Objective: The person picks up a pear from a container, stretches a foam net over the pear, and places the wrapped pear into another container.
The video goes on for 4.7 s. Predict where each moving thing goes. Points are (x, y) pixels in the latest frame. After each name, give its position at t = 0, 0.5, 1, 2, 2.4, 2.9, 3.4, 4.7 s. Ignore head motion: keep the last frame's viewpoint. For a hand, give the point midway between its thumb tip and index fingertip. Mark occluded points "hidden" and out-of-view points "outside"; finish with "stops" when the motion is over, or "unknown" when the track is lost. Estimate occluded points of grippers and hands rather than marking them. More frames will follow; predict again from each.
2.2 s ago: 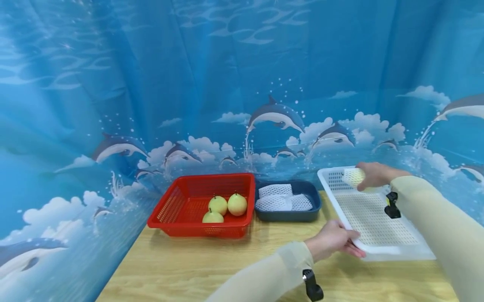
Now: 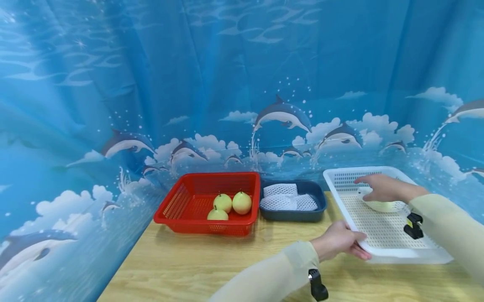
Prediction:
left hand: (368, 236) (368, 236) (368, 238) (363, 238) (350, 246) (315, 247) (261, 216) (167, 208)
right hand: (357, 192) (351, 201) (347, 207) (341, 221) (338, 226) (334, 235) (330, 239) (327, 244)

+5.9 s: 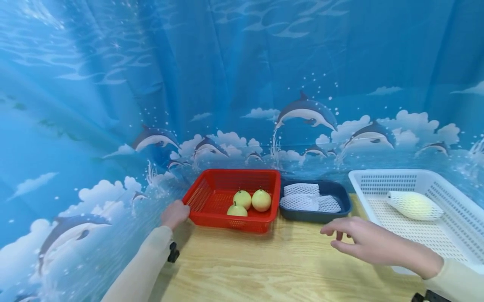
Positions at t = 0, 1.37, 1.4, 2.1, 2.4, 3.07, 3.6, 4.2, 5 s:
right hand: (322, 240) (255, 190) (254, 190) (249, 190) (252, 192) (252, 198) (254, 203) (256, 202) (254, 197)

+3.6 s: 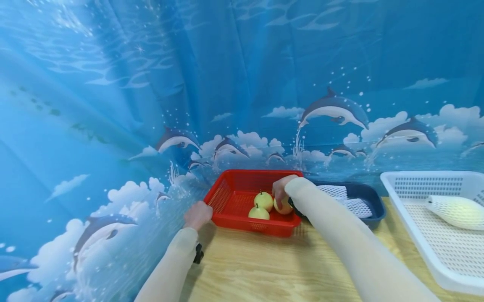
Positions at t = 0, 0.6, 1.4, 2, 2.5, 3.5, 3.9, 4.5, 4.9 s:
yellow pear: (284, 204) (284, 204) (284, 199) (305, 212) (335, 248) (341, 269) stops
left hand: (207, 213) (207, 214) (207, 213) (206, 212) (207, 213) (206, 213) (206, 211) (227, 195) (256, 207)
right hand: (276, 205) (278, 205) (277, 200) (299, 216) (334, 251) (339, 271) (336, 269) (337, 267) (357, 252)

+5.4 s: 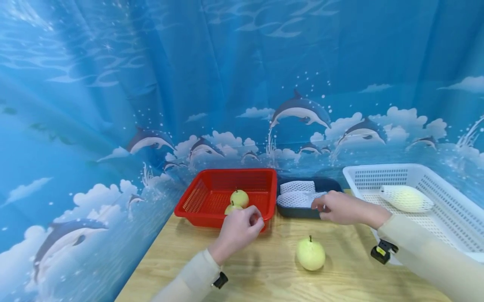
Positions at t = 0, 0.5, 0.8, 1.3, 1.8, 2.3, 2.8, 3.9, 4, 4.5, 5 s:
white foam net sleeve: (296, 200) (296, 200) (296, 200) (294, 198) (295, 192) (297, 186) (298, 192) (304, 233) (306, 234) (308, 231) (312, 228)
left hand: (260, 222) (267, 229) (270, 231) (270, 233) (270, 235) (270, 235) (275, 229) (295, 213) (295, 213) (296, 218) (298, 221)
right hand: (315, 213) (306, 196) (299, 195) (298, 197) (301, 185) (307, 181) (307, 184) (293, 213) (291, 214) (292, 210) (297, 206)

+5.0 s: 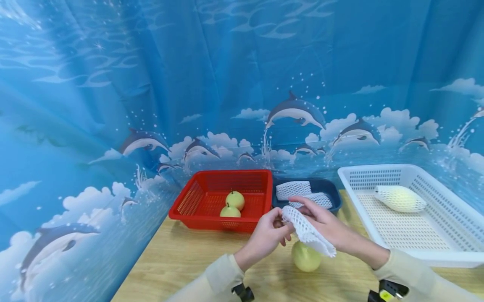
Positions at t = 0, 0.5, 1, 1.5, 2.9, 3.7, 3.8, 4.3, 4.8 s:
white foam net sleeve: (308, 232) (306, 230) (306, 222) (308, 230) (307, 249) stops
left hand: (293, 223) (293, 228) (294, 227) (294, 230) (290, 246) (288, 247) (288, 246) (300, 252) (299, 255)

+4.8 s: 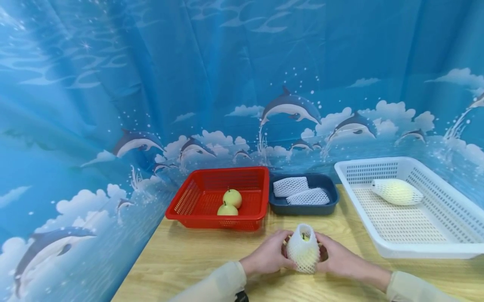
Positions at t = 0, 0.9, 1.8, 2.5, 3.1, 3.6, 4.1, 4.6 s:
yellow pear: (303, 252) (304, 243) (301, 236) (303, 239) (304, 234) (301, 231) (301, 235) (303, 231)
white foam net sleeve: (303, 247) (304, 238) (300, 229) (302, 232) (303, 227) stops
left hand: (297, 252) (295, 244) (301, 237) (301, 239) (301, 233) (302, 232) (301, 234) (299, 230)
right hand: (308, 251) (304, 242) (305, 237) (307, 235) (306, 229) (306, 227) (307, 225) (306, 223)

